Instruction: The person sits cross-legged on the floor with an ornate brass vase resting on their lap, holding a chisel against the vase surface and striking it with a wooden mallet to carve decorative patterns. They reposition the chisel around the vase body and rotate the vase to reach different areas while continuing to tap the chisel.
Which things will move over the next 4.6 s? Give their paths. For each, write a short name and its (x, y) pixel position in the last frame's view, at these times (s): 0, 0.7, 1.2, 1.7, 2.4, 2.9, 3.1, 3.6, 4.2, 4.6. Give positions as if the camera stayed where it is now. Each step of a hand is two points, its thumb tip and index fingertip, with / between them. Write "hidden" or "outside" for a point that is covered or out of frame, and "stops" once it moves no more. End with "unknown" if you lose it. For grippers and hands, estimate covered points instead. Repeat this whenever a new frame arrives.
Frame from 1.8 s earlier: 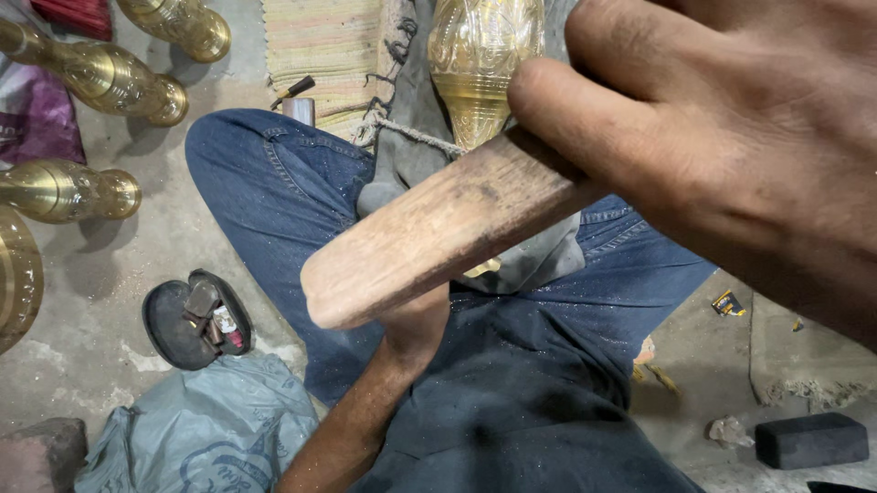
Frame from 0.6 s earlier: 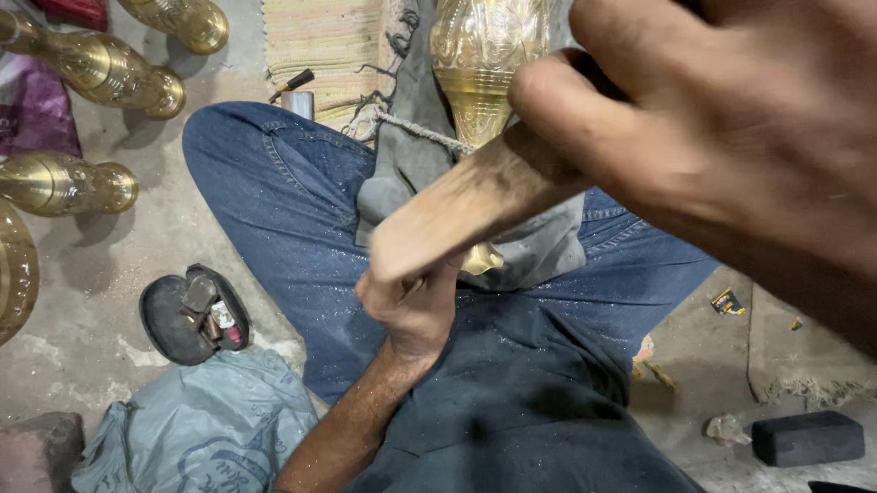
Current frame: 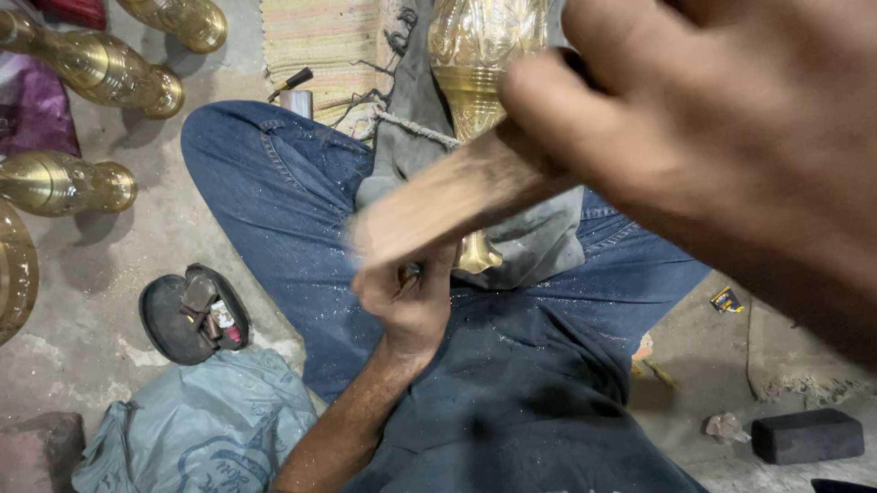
wooden mallet stick: (507, 167) (781, 181) (770, 269) (832, 262) outside outside outside outside outside outside
metal chisel: (410, 271) (465, 271) hidden hidden hidden hidden hidden hidden hidden (538, 292)
left hand: (447, 241)/(425, 225) (500, 236)/(462, 226) (512, 257)/(490, 245) (534, 256)/(518, 247) (620, 278)/(603, 267) (645, 272)/(614, 260) (656, 278)/(627, 263) (636, 254)/(612, 242) (661, 264)/(631, 253) (555, 282)/(531, 272)
right hand: (597, 139)/(586, 67) (697, 126)/(723, 84) (670, 182)/(684, 119) (708, 198)/(733, 143) (858, 216)/outside outside outside outside outside (859, 291)/outside

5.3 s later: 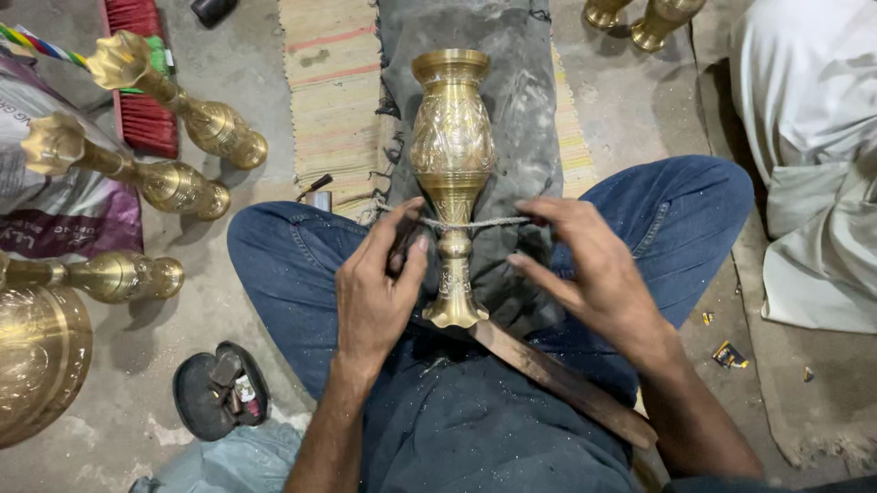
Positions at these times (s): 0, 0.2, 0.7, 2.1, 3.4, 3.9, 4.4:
wooden mallet stick: (562, 383) (562, 383) (562, 383) (562, 383) (607, 123) (567, 39) outside
metal chisel: (407, 240) (402, 238) (397, 222) (382, 166) (427, 78) (434, 82) (437, 85)
engraved brass vase: (452, 181) (452, 181) (445, 156) (448, 115) stops
left hand: (418, 241)/(411, 204) (422, 235)/(412, 209) (418, 224)/(407, 207) (387, 175)/(387, 147) (444, 95)/(423, 53) (448, 98)/(427, 73) (452, 100)/(429, 65)
right hand: (515, 266)/(525, 210) (470, 274)/(484, 206) (472, 304)/(471, 279) (482, 247)/(496, 216) (572, 206)/(598, 152) unknown

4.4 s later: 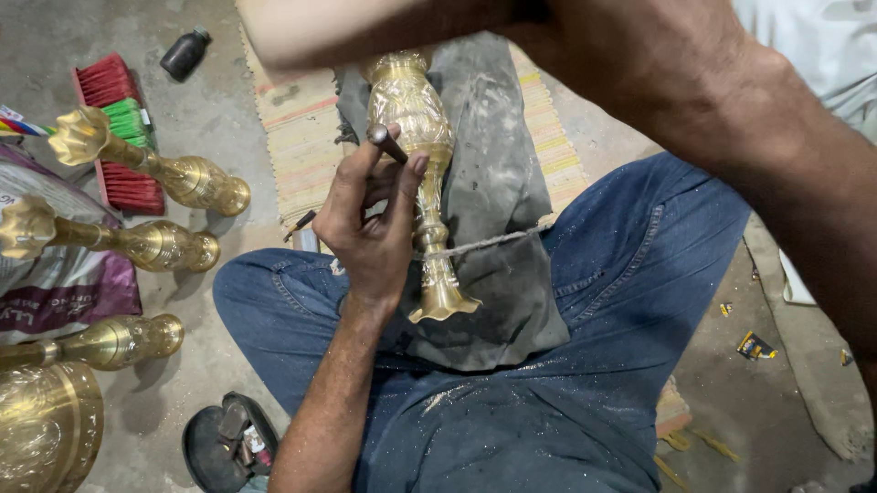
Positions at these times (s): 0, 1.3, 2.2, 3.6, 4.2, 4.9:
wooden mallet stick: (438, 14) outside outside outside outside outside
metal chisel: (396, 151) hidden hidden (414, 95) (404, 83) (406, 82)
left hand: (417, 163)/(383, 131) (409, 126)/(379, 94) (391, 148)/(360, 122) (429, 112)/(405, 73) (413, 107)/(391, 62) (415, 105)/(399, 60)
right hand: (504, 22)/(512, 7) outside outside outside outside outside

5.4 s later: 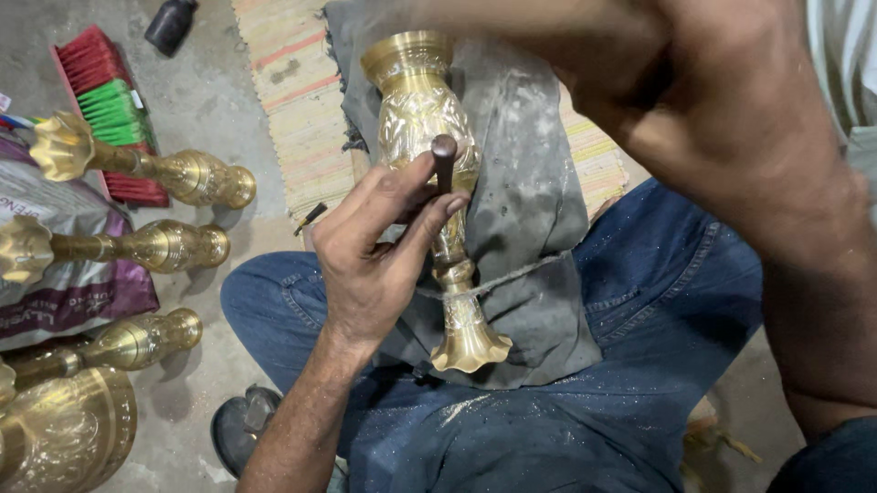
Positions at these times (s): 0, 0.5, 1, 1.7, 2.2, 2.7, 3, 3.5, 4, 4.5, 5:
wooden mallet stick: (589, 27) (517, 66) (533, 96) (531, 87) (521, 64) (569, 63) (521, 58) (547, 78) (540, 72) (550, 38) (583, 27)
metal chisel: (445, 175) (445, 173) (444, 180) (442, 178) (442, 177) (433, 190) (438, 160) (439, 161) (428, 181) (436, 168) (350, 171)
left hand: (451, 206)/(432, 157) (452, 202)/(433, 156) (449, 203)/(438, 159) (445, 205)/(431, 163) (445, 207)/(433, 164) (446, 206)/(430, 167) (445, 191)/(426, 146) (446, 191)/(426, 149) (435, 201)/(421, 156) (447, 199)/(423, 155) (382, 189)/(364, 168)
right hand: (581, 84)/(593, 47) (567, 83)/(579, 60) (585, 78)/(589, 53) (581, 72)/(592, 50) (568, 87)/(572, 35) (593, 73)/(600, 24) (591, 87)/(598, 43) (599, 92)/(601, 39) (583, 87)/(582, 24) (592, 81)/(586, 45) (598, 55)/(615, 37)

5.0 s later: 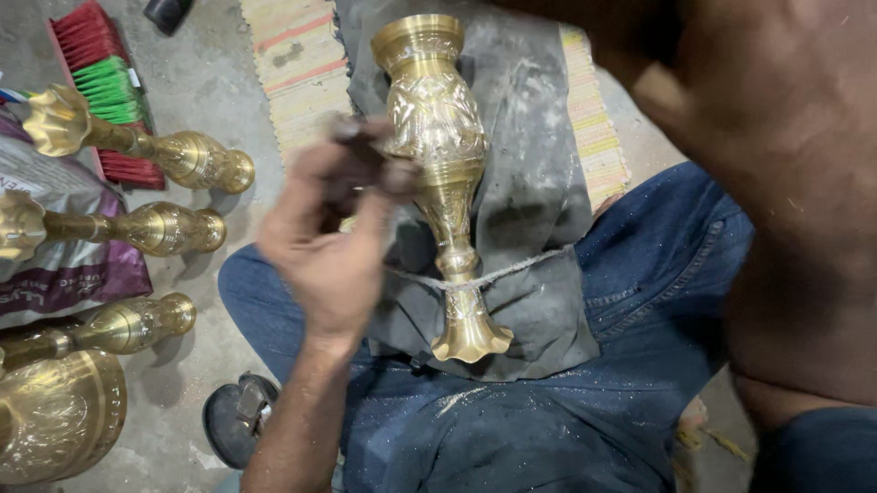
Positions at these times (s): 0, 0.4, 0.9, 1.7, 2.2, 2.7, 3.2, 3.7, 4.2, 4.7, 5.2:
wooden mallet stick: (603, 16) (499, 46) (534, 72) (545, 91) (554, 78) (626, 43) (535, 110) (556, 90) (556, 82) (563, 87) (540, 124)
metal chisel: (363, 153) (443, 159) (453, 168) (453, 171) (455, 170) (458, 167) (451, 184) (444, 170) (463, 164) (441, 169) (439, 175)
left hand: (395, 173)/(377, 151) (450, 192)/(439, 142) (456, 202)/(450, 165) (457, 197)/(456, 153) (454, 199)/(455, 149) (451, 205)/(452, 154) (456, 203)/(455, 168) (451, 191)/(450, 155) (467, 199)/(463, 153) (450, 192)/(447, 152) (441, 218)/(439, 186)
right hand: (616, 46)/(634, 28) (576, 66)/(565, 5) (588, 56)/(597, 18) (581, 68)/(600, 30) (580, 67)/(600, 33) (585, 73)/(591, 41) (608, 104)/(615, 67) (606, 89)/(613, 54) (607, 72)/(610, 42) (605, 64)/(616, 35) (608, 77)/(616, 50)

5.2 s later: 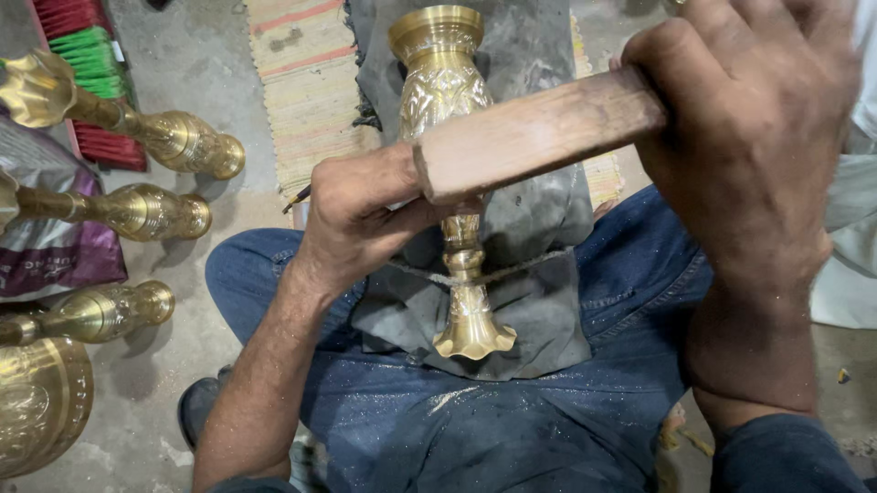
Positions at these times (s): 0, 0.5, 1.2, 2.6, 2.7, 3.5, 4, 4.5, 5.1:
wooden mallet stick: (569, 123) (579, 97) (498, 31) (537, 11) (534, 25) outside (550, 46) (538, 13) (553, 51)
metal chisel: (466, 168) (462, 174) (337, 167) (444, 159) stops
engraved brass vase: (458, 205) (458, 205) (448, 178) (467, 174) stops
left hand: (463, 212)/(466, 179) (457, 196)/(457, 154) (365, 186)/(350, 156) (463, 175)/(435, 135) (464, 173)/(435, 140) (465, 168)/(438, 128) stops
right hand: (639, 81)/(656, 53) (625, 97)/(652, 59) (476, 134)/outside (647, 7)/outside (629, 15)/outside (612, 37)/(613, 6) (622, 41)/(638, 12) (639, 47)/(635, 19) (621, 47)/(621, 18)

